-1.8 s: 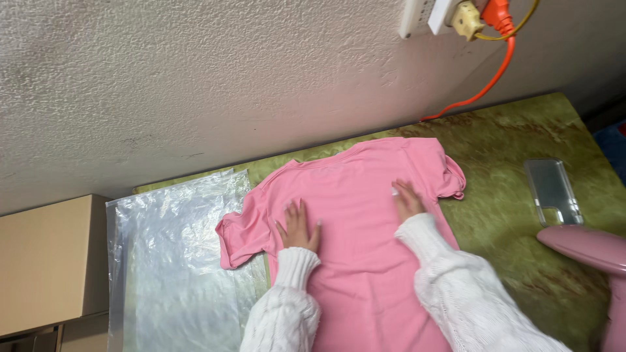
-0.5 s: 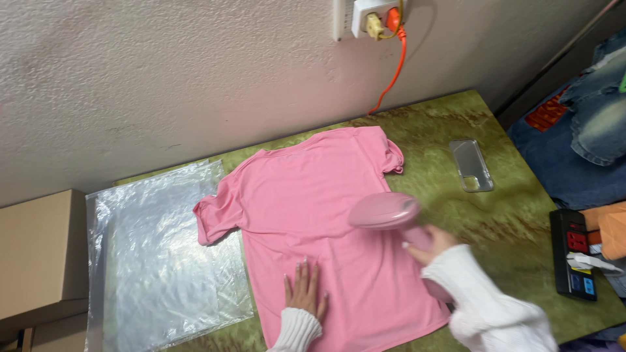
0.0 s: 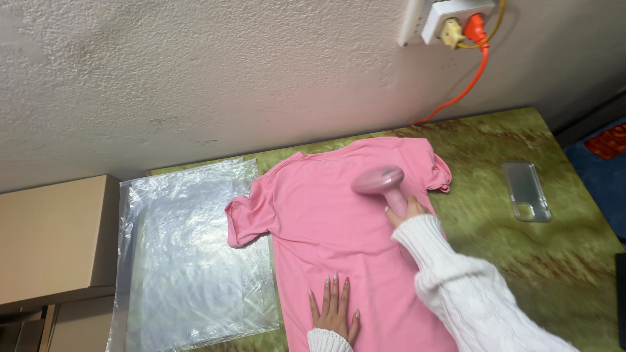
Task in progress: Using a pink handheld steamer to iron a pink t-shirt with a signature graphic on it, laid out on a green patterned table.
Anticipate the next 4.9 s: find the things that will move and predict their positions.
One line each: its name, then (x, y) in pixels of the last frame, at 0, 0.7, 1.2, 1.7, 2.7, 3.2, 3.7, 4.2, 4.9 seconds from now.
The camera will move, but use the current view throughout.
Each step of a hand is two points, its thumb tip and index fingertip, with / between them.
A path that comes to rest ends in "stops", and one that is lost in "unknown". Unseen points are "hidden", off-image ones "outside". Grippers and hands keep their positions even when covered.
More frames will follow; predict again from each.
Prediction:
pink handheld steamer: (391, 194) (425, 245) (395, 167) (436, 246) (411, 245) (350, 181) (392, 252) (337, 184) (356, 237)
left hand: (358, 310)/(346, 280) (358, 309)/(346, 278) (359, 313)/(349, 282) (357, 314)/(347, 282) (359, 314)/(348, 283) (361, 322)/(349, 291) (315, 276)/(303, 251) (312, 277)/(285, 257) (293, 213)/(287, 190)
right hand: (387, 209)/(407, 207) (421, 264)/(436, 262) (389, 182)/(409, 181) (431, 264)/(445, 269) (408, 263)/(423, 263) (346, 198)/(366, 192) (391, 272)/(410, 270) (334, 202)/(352, 193) (353, 263)/(371, 247)

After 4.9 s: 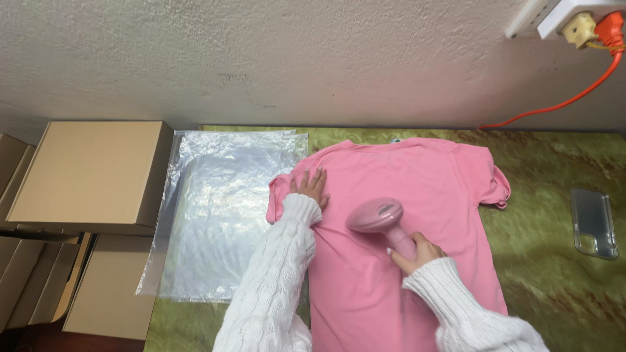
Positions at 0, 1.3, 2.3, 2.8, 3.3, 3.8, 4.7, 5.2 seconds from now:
pink handheld steamer: (391, 232) (365, 191) (383, 232) (359, 198) (376, 241) (356, 183) (366, 179) (381, 208)
left hand: (328, 195)/(326, 171) (307, 188)/(305, 169) (339, 172)/(344, 155) (317, 214)/(308, 195) (335, 281)/(321, 255) (337, 285)/(324, 259) (345, 288)/(341, 262) (355, 296)/(344, 266)
right hand: (388, 256)/(407, 245) (360, 210)/(379, 203) (381, 250)/(401, 248) (356, 216)/(374, 206) (377, 260)/(393, 255) (352, 202)/(373, 196) (362, 197)/(382, 191) (380, 226)/(399, 219)

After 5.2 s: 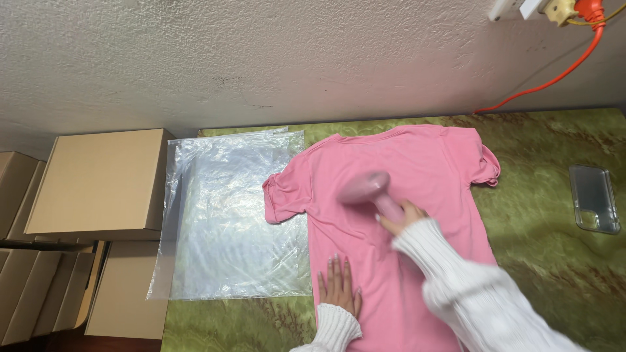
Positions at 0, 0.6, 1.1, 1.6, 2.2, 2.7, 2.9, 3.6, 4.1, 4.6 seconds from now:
pink handheld steamer: (379, 200) (405, 216) (389, 162) (429, 228) (428, 216) (431, 169) (433, 173) (454, 162) (473, 242) (425, 161)
right hand: (379, 218)/(398, 211) (404, 235)/(419, 233) (385, 179)/(403, 176) (429, 249)/(447, 252) (423, 234)/(443, 228) (424, 186)/(449, 177) (426, 189)/(447, 186) (443, 179)/(464, 179) (468, 263)/(483, 269) (419, 178)/(438, 177)

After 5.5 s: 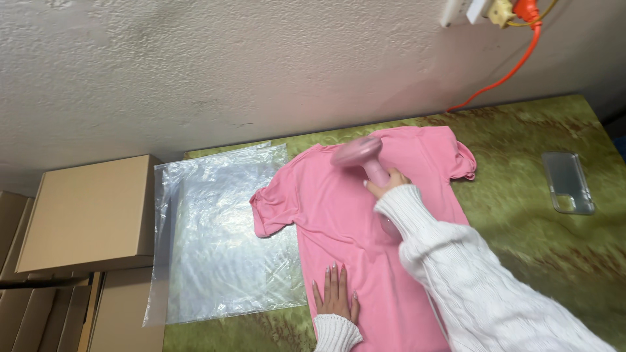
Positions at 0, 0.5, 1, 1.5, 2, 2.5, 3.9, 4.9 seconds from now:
pink handheld steamer: (370, 166) (365, 203) (344, 195) (355, 163) (377, 215) (379, 168) (433, 152) (453, 149)
right hand: (367, 183)/(385, 176) (366, 220)/(384, 213) (343, 213)/(360, 205) (352, 180)/(369, 174) (381, 236)/(397, 235) (376, 185)/(390, 179) (425, 170)/(445, 166) (446, 168)/(463, 164)

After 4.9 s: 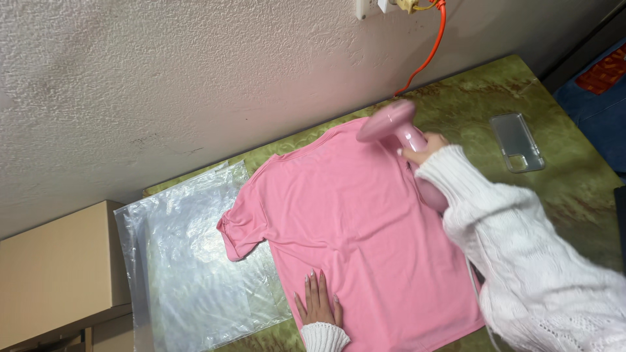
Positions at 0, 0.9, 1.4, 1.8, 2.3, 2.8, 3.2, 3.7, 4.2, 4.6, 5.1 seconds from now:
pink handheld steamer: (404, 132) (370, 142) (377, 179) (349, 162) (327, 168) (337, 207) (294, 167) (323, 217) (316, 162) (360, 190) (408, 207)
right hand: (401, 152)/(417, 144) (366, 160)/(383, 159) (378, 200)/(392, 190) (348, 182)/(362, 175) (327, 188)/(339, 178) (340, 226)/(356, 216) (292, 185)/(308, 174) (327, 236)/(342, 225) (312, 181)/(330, 171) (360, 210)/(373, 202) (407, 228)/(424, 213)

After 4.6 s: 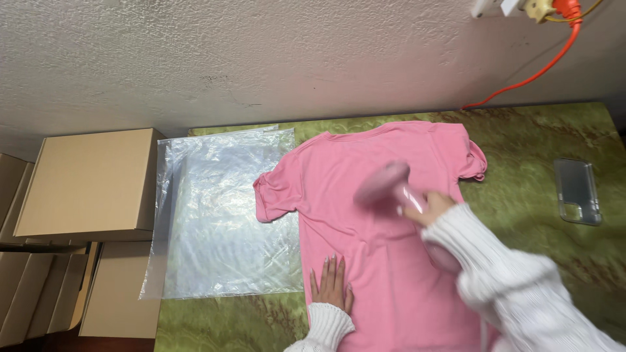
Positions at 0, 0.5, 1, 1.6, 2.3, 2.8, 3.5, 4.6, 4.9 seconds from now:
pink handheld steamer: (402, 193) (442, 223) (564, 289) (562, 263) (572, 269) (572, 269) (572, 269) (567, 266) (559, 256)
pink t-shirt: (381, 228) (381, 228) (378, 242) (343, 254) (340, 245) (345, 242) stops
left hand: (348, 286)/(342, 260) (344, 285)/(339, 258) (306, 274)/(299, 280) (334, 261)/(320, 250) (441, 230)/(438, 221) (405, 190)/(402, 167) (439, 213)/(435, 172) (421, 270)/(415, 240) (425, 285)/(421, 255)
right hand: (400, 211)/(412, 208) (438, 243)/(456, 234) (548, 298)/(562, 314) (552, 273)/(569, 280) (497, 237)/(501, 226) (473, 185)/(473, 184) (470, 183)/(476, 184) (547, 277)/(593, 276) (549, 270)/(556, 276)

